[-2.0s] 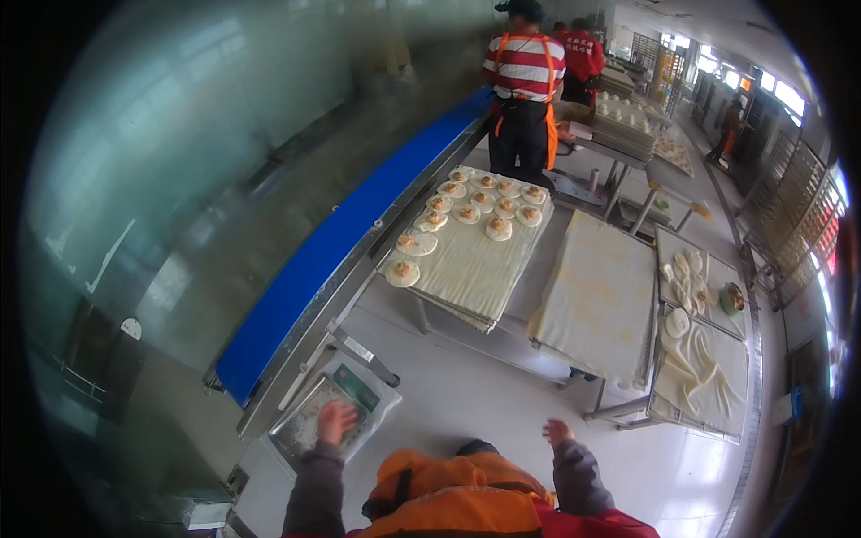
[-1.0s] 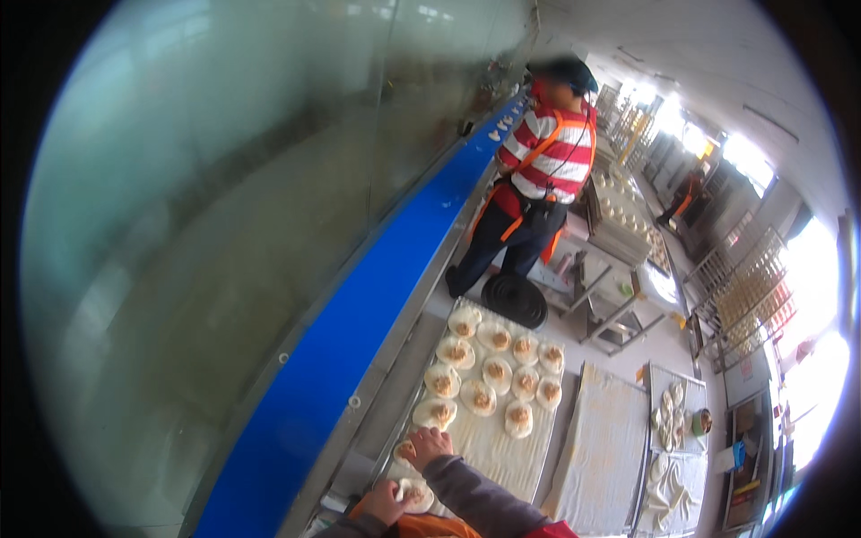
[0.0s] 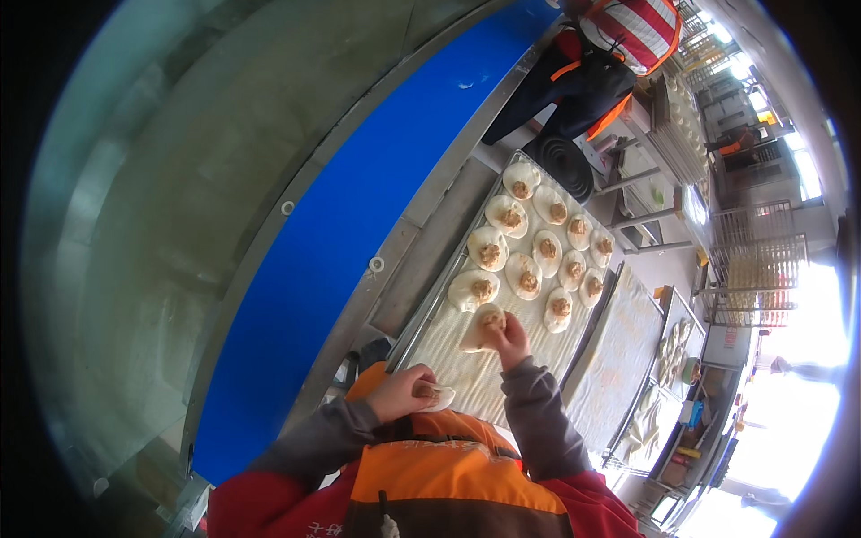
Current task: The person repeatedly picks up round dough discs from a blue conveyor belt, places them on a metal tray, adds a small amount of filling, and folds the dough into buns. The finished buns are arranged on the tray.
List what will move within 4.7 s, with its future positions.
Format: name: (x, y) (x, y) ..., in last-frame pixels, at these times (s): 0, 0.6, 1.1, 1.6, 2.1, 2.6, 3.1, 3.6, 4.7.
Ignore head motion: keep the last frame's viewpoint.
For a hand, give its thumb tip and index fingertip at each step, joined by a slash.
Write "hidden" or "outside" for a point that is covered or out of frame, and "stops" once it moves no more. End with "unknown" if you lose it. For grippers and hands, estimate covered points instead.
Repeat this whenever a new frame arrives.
dough disc with filling: (435, 397) (429, 373) stops
oval dough disc with filling: (483, 330) (451, 336) stops
dough disc with filling: hidden hidden (565, 28) (565, 28) (565, 28) (565, 28) (565, 28) hidden (340, 199)
dough disc with filling: hidden hidden (572, 11) (572, 11) (572, 11) (572, 11) (572, 11) (572, 11) (440, 134)
left hand: (435, 402)/(436, 387) (425, 361)/(427, 347) (456, 295)/(448, 279) (452, 277)/(449, 269) (433, 277)/(422, 259) (410, 178)/(408, 173) (450, 98)/(445, 93) (452, 107)/(453, 105) (344, 247)/(348, 233)
right hand: (485, 328)/(486, 314) (478, 325)/(482, 311) (473, 292)/(485, 285) (460, 300)/(456, 301) (622, 265)/(619, 252) (556, 321)/(549, 315) (532, 370)/(528, 363) (537, 362)/(532, 355) (438, 103)/(445, 98)

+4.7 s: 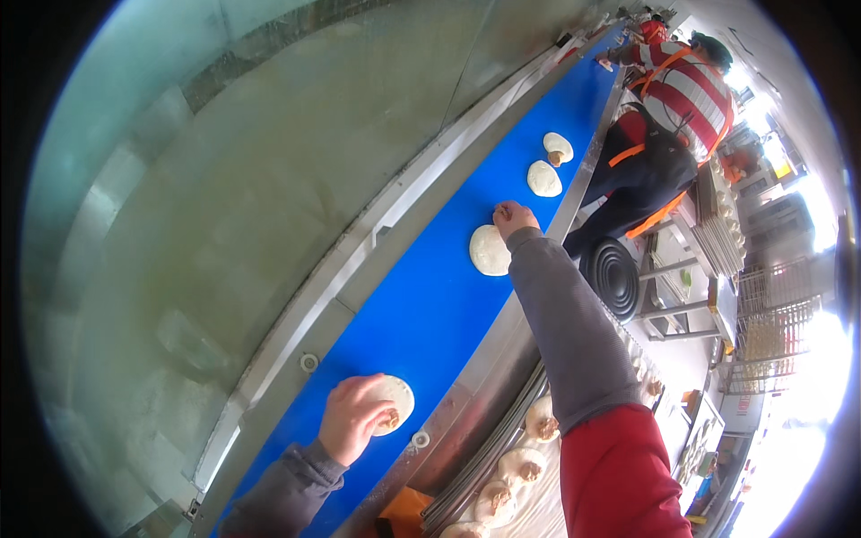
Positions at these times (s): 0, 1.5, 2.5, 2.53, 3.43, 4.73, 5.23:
dough disc with filling: (389, 402) outside (609, 473) stops
dough disc with filling: (491, 249) (568, 490) (552, 477) stops
dough disc with filling: (543, 179) (543, 179) (543, 179) (543, 179) outside (483, 445) (515, 469)
plain dough disc: (557, 147) (557, 147) (557, 147) (557, 147) (272, 516) (608, 526) (678, 496)
left hand: (382, 412)/(387, 400) outside/(242, 527) (599, 461)/(600, 444) (578, 473)/(581, 458) outside (518, 474)/(536, 455) (536, 484)/(550, 469)
right hand: (494, 213)/(500, 204) (551, 502)/(566, 488) (624, 447)/(633, 430) (610, 453)/(617, 438) (274, 529)/(269, 526) (631, 535)/(629, 523) (670, 503)/(671, 500)

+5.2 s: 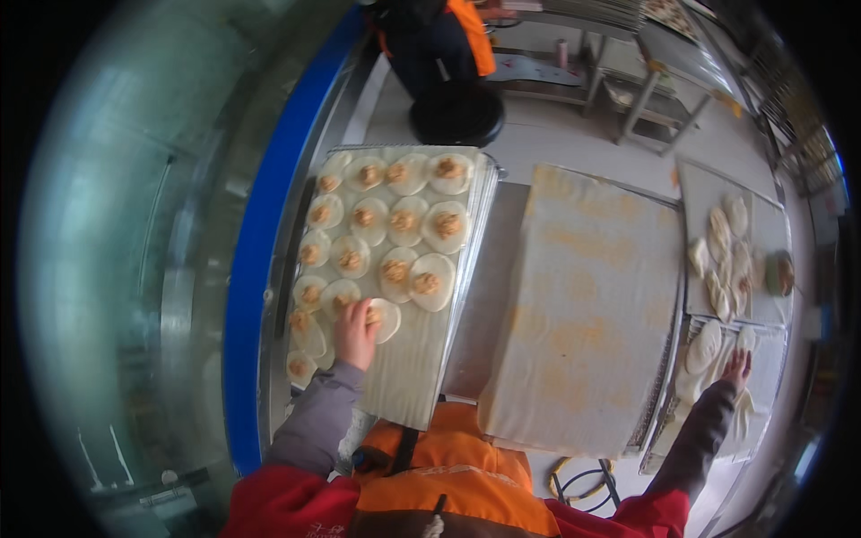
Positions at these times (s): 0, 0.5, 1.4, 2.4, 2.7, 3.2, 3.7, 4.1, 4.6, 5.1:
dough disc with filling: (301, 367) (301, 367) (322, 370) (318, 415) (324, 414) (317, 406) (320, 415) (317, 422) (313, 419) (309, 411)
left hand: (375, 326)/(368, 303) (390, 325)/(391, 304) (325, 376)/(313, 364) (326, 415)/(327, 402) (332, 412)/(339, 400) (327, 404)/(338, 392) (333, 406)/(346, 397) (330, 413)/(343, 411) (320, 415)/(331, 409) (317, 407)/(329, 399)
right hand: (741, 356)/(744, 352) (434, 287)/(423, 273) (341, 375)/(346, 364) (326, 409)/(326, 401) (333, 410)/(333, 405) (323, 403)/(324, 395) (315, 413)/(315, 401) (323, 420)/(317, 411) (322, 418)/(319, 410) (314, 409)/(314, 402)

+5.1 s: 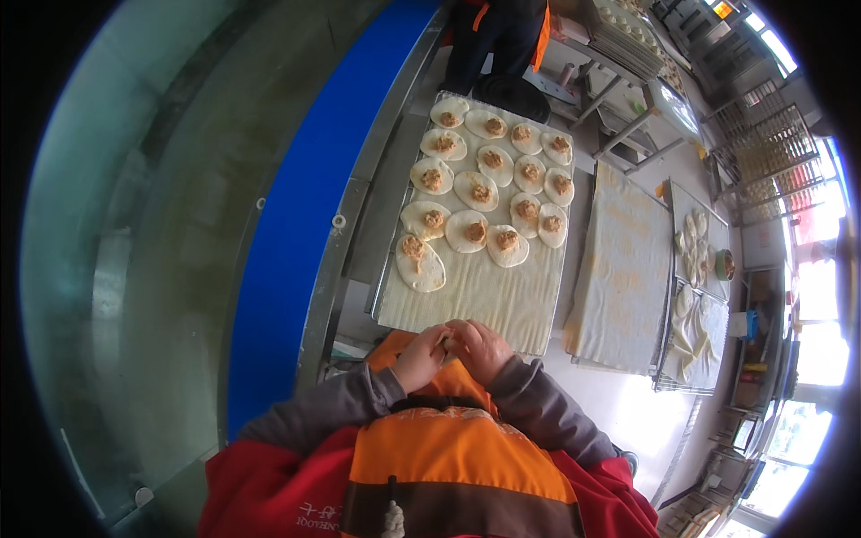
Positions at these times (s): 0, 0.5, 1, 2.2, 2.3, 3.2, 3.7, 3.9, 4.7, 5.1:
dough disc with filling: (447, 347) (437, 346) (428, 341) (427, 348) (424, 351) (401, 328) (404, 309) stops
dough disc with filling: hidden hidden (367, 71) (367, 71) (367, 71) (367, 71) (293, 211) (273, 234) (233, 317) (267, 374)
dough disc with filling: hidden hidden (381, 41) (381, 41) (381, 41) (381, 41) (381, 41) (297, 174) (268, 278) (269, 349)
left hand: (451, 341)/(460, 332) (434, 318)/(447, 327) (428, 316)/(439, 327) (420, 320)/(436, 336) (416, 316)/(435, 342) (369, 313)/(380, 309) (308, 211)/(295, 211) (303, 242)/(288, 237) (281, 375)/(266, 359) (271, 414)/(263, 407)
right hand: (453, 343)/(453, 335) (448, 342)/(443, 332) (437, 345)/(437, 334) (444, 348)/(439, 341) (439, 353)/(435, 344) (404, 345)/(395, 311) (361, 205)/(363, 191) (324, 179)/(324, 166) (291, 297)/(295, 275) (285, 371)/(276, 356)

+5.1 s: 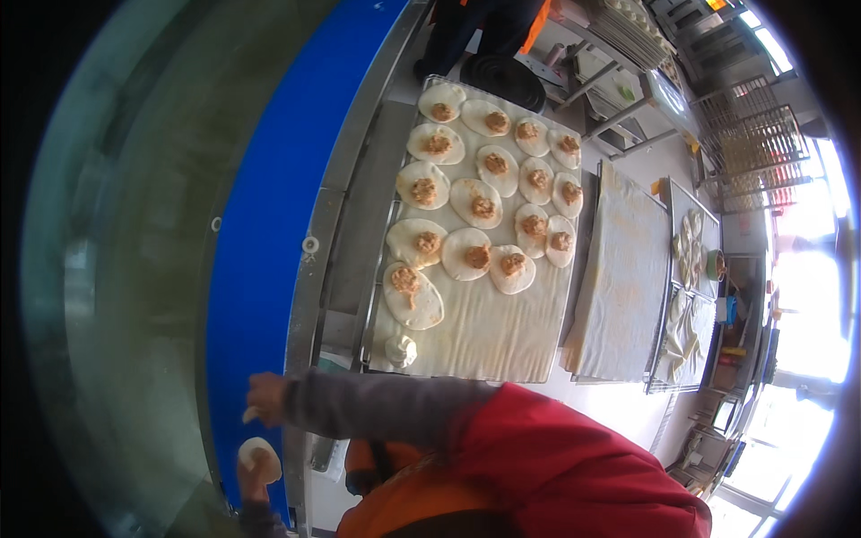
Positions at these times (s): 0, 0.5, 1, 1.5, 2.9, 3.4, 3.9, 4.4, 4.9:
dough disc with filling: (260, 460) (520, 353) (521, 356) (483, 305) hidden hidden hidden hidden hidden
dough disc with filling: (252, 413) (551, 289) (554, 281) stops
plain dough disc: hidden hidden outside outside (285, 203) (418, 242) (590, 302) (691, 336) (680, 214)
plain dough disc: hidden hidden outside outside (291, 140) (277, 246) (645, 298) (704, 285) (701, 283)
left hand: (262, 455)/(252, 445) (467, 354)/(460, 330) (501, 346)/(492, 327) (473, 306)/(469, 284) (303, 203)/(290, 199) (266, 281)/(262, 269) (502, 299)/(500, 293) (629, 328)/(621, 324) (689, 216)/(684, 206)
right hand: (270, 417)/(257, 400) (548, 292)/(547, 277) (504, 331)/(502, 320) (480, 307)/(481, 307) (302, 144)/(320, 124) (282, 256)/(275, 233) (622, 303)/(617, 287) (698, 296)/(698, 298) (689, 308)/(692, 309)

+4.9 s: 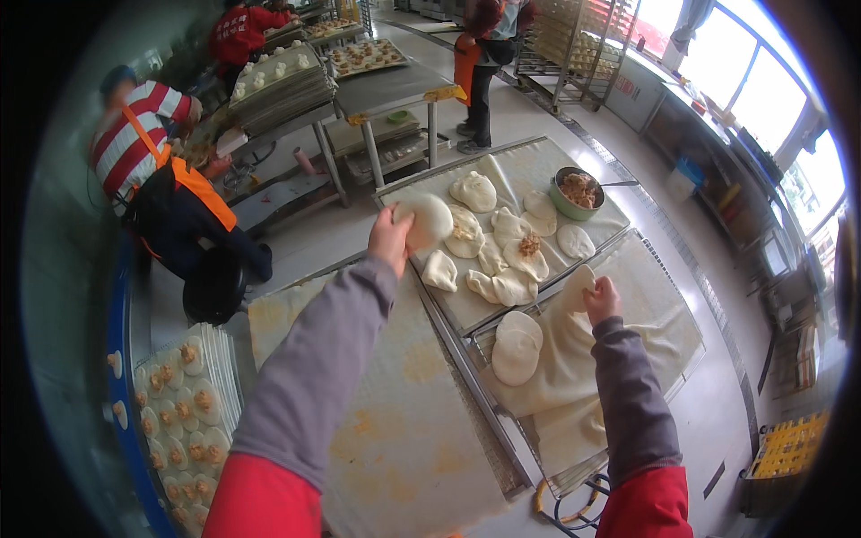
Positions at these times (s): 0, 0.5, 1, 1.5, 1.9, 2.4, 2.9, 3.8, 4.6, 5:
dough disc with filling: (120, 414) (120, 414) (133, 516) hidden outside hidden outside outside hidden hidden
dough disc with filling: (116, 363) (116, 363) (116, 363) (147, 521) outside outside (240, 534) (253, 530) hidden hidden
dough disc with filling: hidden hidden hidden hidden (93, 358) (93, 358) (93, 358) (93, 358) (93, 358) outside
small lump of filling: hidden hidden hidden hidden hidden (89, 417) (89, 417) (89, 417) (164, 536) outside
left hand: (413, 222)/(407, 213) (299, 444)/(297, 417) (167, 511)/(158, 509) outside outside outside outside outside (184, 536)/(173, 529) outside
right hand: (586, 291)/(594, 287) (540, 208)/(539, 205) (169, 380)/(162, 372) (169, 500)/(163, 495) outside/(197, 530) outside (261, 536)/(250, 514) outside/(273, 536) (165, 509)/(156, 504) outside

